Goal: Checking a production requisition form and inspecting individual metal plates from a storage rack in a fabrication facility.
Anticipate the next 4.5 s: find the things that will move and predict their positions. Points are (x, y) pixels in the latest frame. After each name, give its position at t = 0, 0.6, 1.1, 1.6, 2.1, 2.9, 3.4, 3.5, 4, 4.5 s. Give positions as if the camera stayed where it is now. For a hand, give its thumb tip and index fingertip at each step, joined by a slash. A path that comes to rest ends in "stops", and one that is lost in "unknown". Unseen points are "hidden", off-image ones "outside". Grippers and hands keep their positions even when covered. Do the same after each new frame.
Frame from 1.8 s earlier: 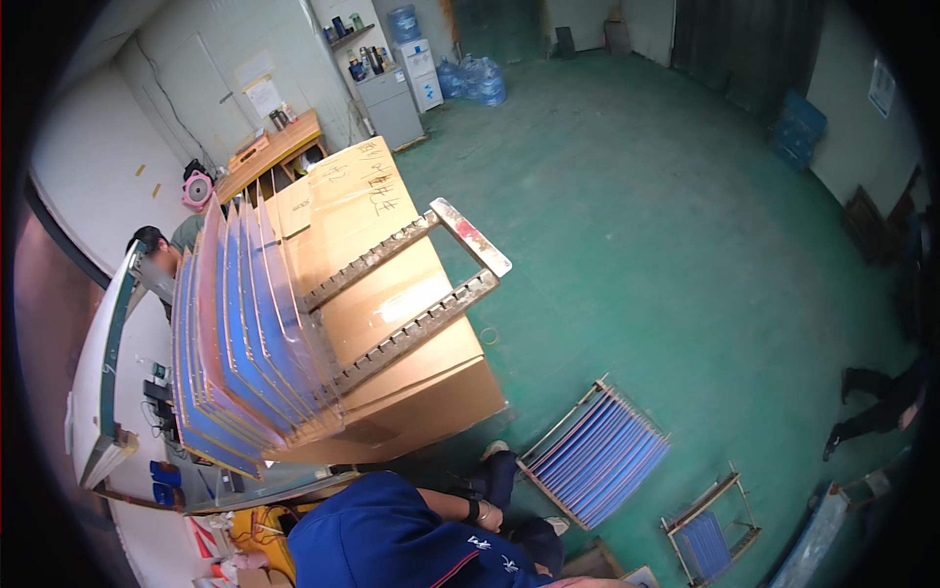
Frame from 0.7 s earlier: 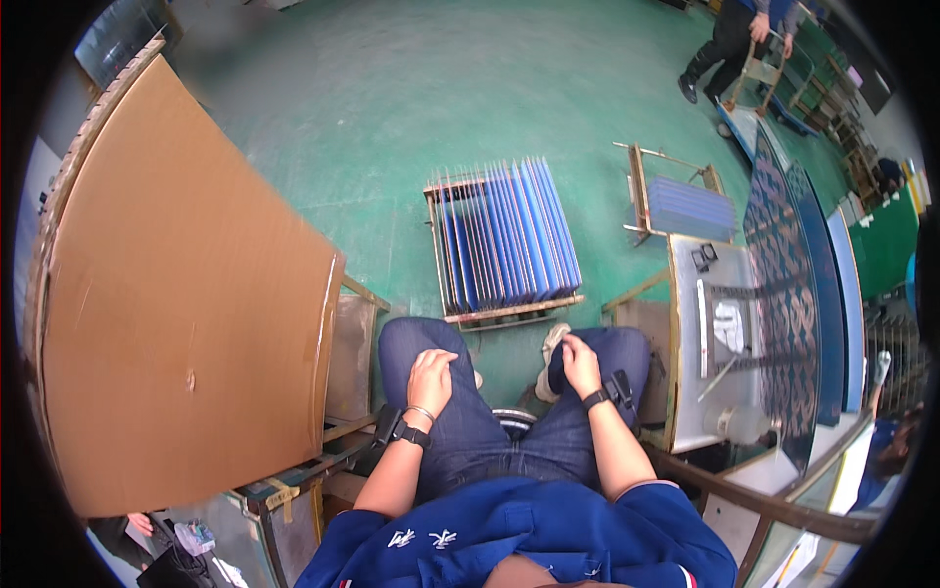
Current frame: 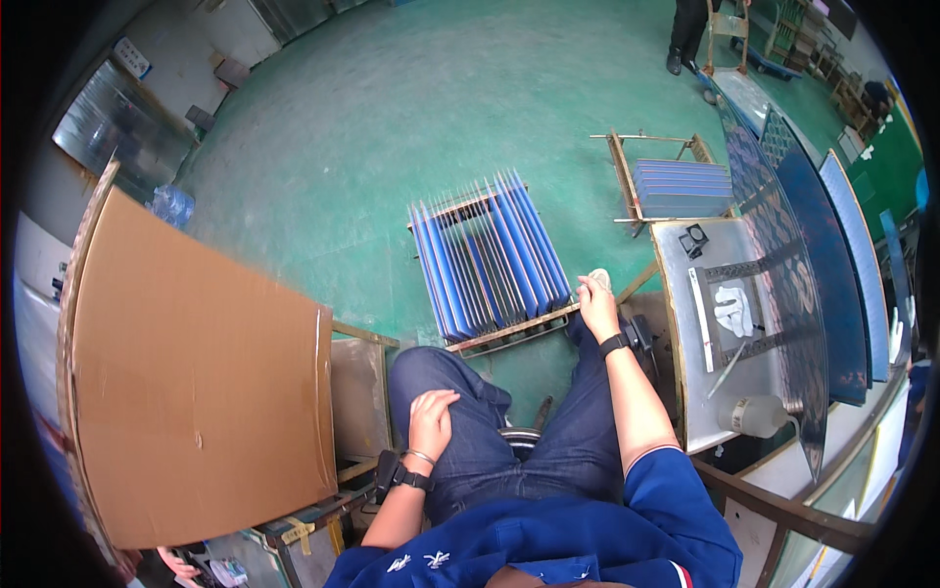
light blue coated metal plate: hidden (535, 234) (530, 210) (614, 218) (612, 222) (626, 305) (625, 293) (622, 284) stops
right hand: (583, 286)/(581, 278) (556, 280)/(560, 274) (566, 260)/(565, 262) (643, 291)/(643, 281) (636, 306)/(640, 292) (636, 369)/(638, 367) (641, 339)/(653, 322) (632, 323)/(643, 304) (541, 346)/(540, 343) (543, 344)/(544, 342)

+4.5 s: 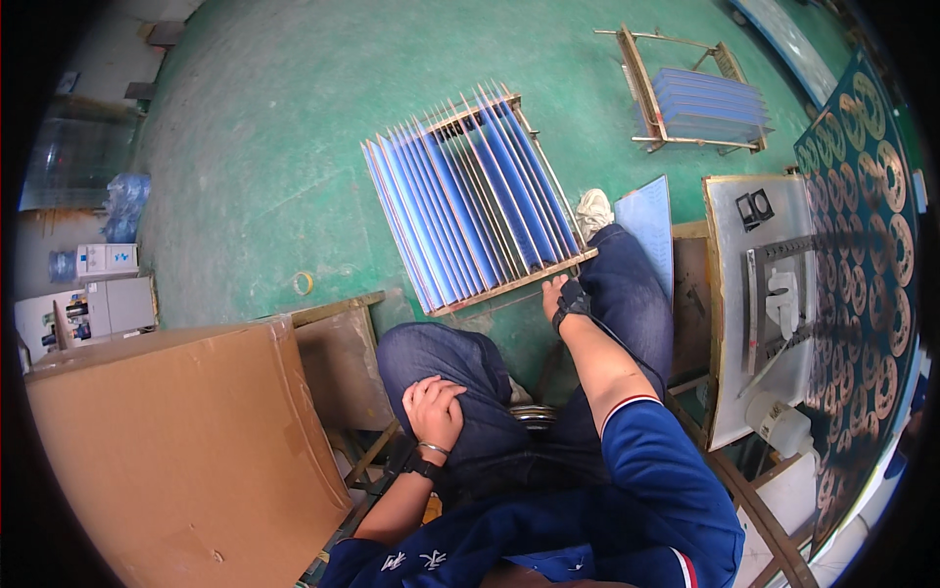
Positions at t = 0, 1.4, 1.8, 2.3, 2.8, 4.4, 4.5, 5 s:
light blue coated metal plate: hidden (542, 173) (609, 184) (530, 322) (511, 371) (520, 401) (518, 398) (482, 361)
left hand: (451, 396)/(461, 392) (452, 394)/(461, 390) (445, 388)/(454, 385) (398, 405)/(405, 367) (381, 426)/(385, 388) (367, 425)/(396, 418) (364, 422)/(394, 415) (334, 440)/(357, 407)
right hand: (550, 292)/(550, 287) (553, 246)/(557, 231) (687, 305)/(680, 274) (698, 385)/(683, 344) (729, 385)/(691, 342) (716, 374)/(687, 360) (715, 370)/(682, 354) (661, 362)/(645, 318)

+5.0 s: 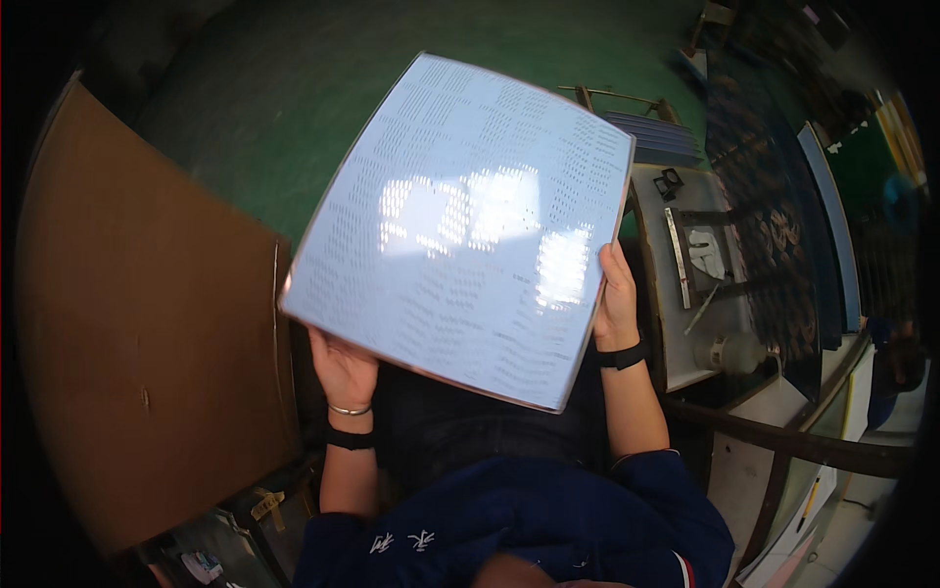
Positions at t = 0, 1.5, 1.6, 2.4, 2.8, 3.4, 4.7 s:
light blue coated metal plate: (467, 231) (473, 265) (472, 264) (477, 254) (476, 254) (504, 282) (493, 271)
left hand: (317, 317)/(348, 287) (364, 320)/(370, 295) (366, 320)/(372, 296) (357, 346)/(361, 309) (314, 315)/(319, 301) (344, 314)/(341, 296) (339, 321)/(332, 293)
right hand: (601, 249)/(585, 226) (640, 281)/(635, 262) (641, 283)/(636, 263) (652, 253)/(634, 246) (656, 259)/(646, 241) (677, 242)/(635, 225) (656, 266)/(638, 241)

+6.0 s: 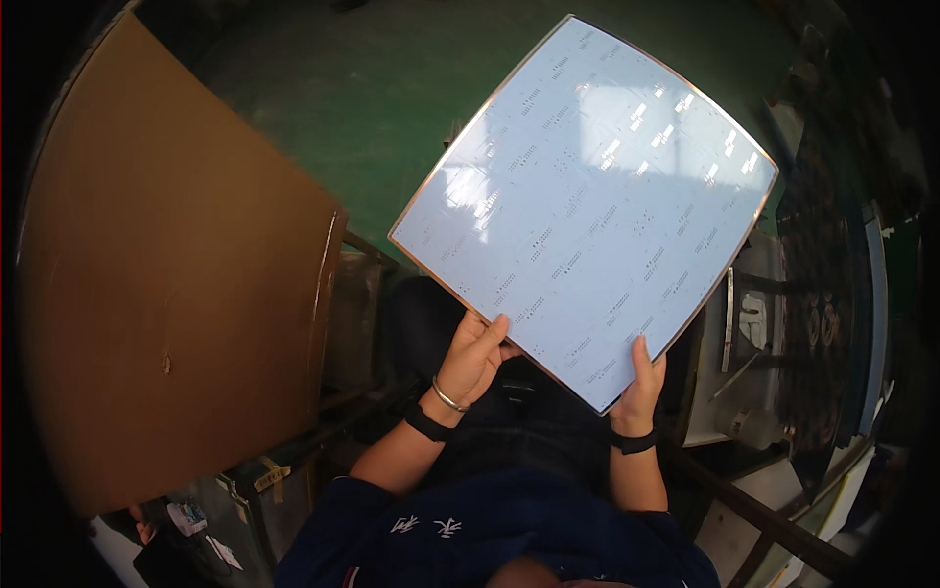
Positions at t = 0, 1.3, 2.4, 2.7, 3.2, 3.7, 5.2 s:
light blue coated metal plate: (590, 210) (612, 199) (573, 199) (581, 195) hidden hidden hidden
light blue coated metal plate: hidden hidden hidden (569, 196) (628, 223) (567, 266) (557, 295)
left hand: (498, 314)/(508, 295) (450, 325)/(461, 321) (448, 325)/(460, 323) (451, 323)/(462, 321) (456, 287)/(474, 278) (436, 298)/(450, 274) (388, 297)/(416, 295)
right hand: (652, 337)/(649, 308) (624, 250)/(633, 227) (565, 260)/(572, 243) (573, 254)/(576, 250) (744, 324)/(728, 315) (718, 346)/(691, 319) (715, 332)/(698, 314)

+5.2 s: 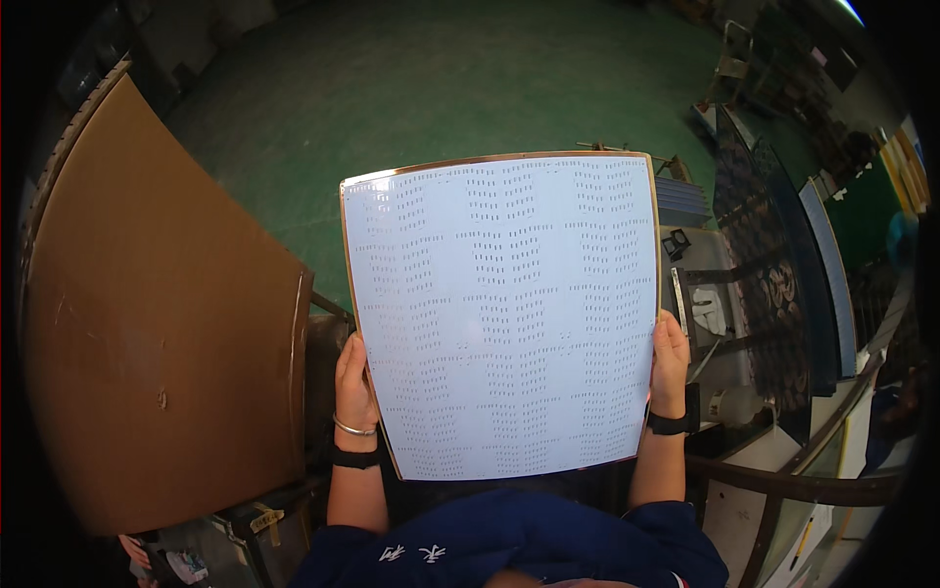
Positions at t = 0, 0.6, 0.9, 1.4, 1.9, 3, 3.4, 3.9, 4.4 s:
light blue coated metal plate: (504, 316) (510, 325) (521, 321) (523, 315) (515, 308) (498, 309) (477, 257) (516, 325) (517, 331)
left hand: (355, 337)/(381, 334) (382, 343)/(373, 315) (381, 338)/(394, 311) (381, 339)/(385, 314) (380, 343)/(380, 312) (323, 337)/(363, 309) (417, 358)/(413, 324) (393, 335)/(418, 323) (381, 334)/(401, 322)
right hand: (661, 323)/(642, 311) (672, 297)/(653, 283) (667, 302)/(659, 272) (671, 301)/(648, 274) (666, 305)/(641, 284) (659, 332)/(639, 309) (628, 337)/(609, 315) (654, 320)/(635, 305) (647, 320)/(629, 302)

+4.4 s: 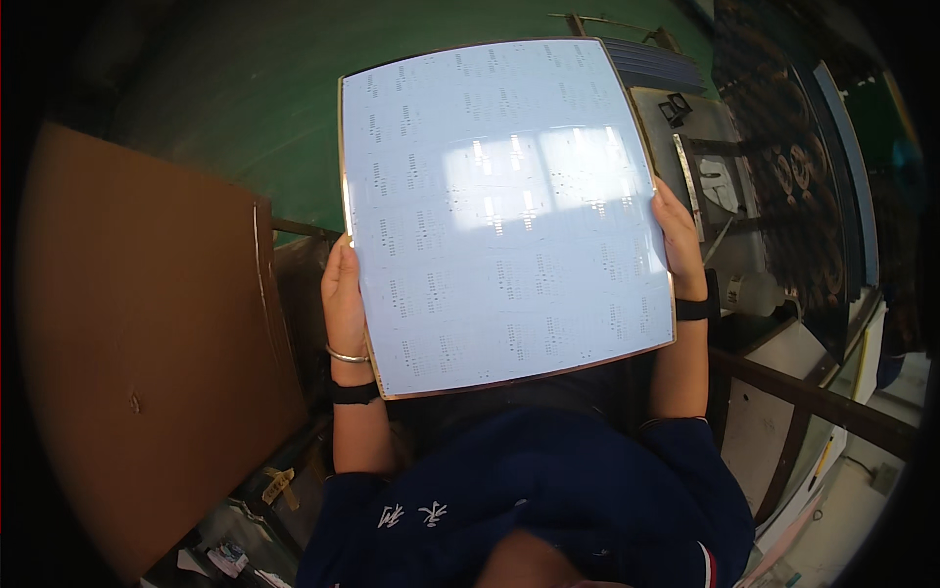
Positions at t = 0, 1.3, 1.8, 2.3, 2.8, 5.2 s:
light blue coated metal plate: (502, 213) (456, 145) (490, 203) (492, 215) (487, 216) (514, 94)
left hand: (345, 247)/(367, 227) (362, 268)/(377, 238) (325, 269)/(357, 248) (325, 271)/(353, 251) (324, 279)/(347, 259) (162, 522)/(185, 522)
right hand: (656, 192)/(632, 171) (673, 192)/(650, 165) (681, 200)/(656, 181) (666, 196)/(640, 180) (675, 199)/(655, 191) (551, 117)/(556, 103)

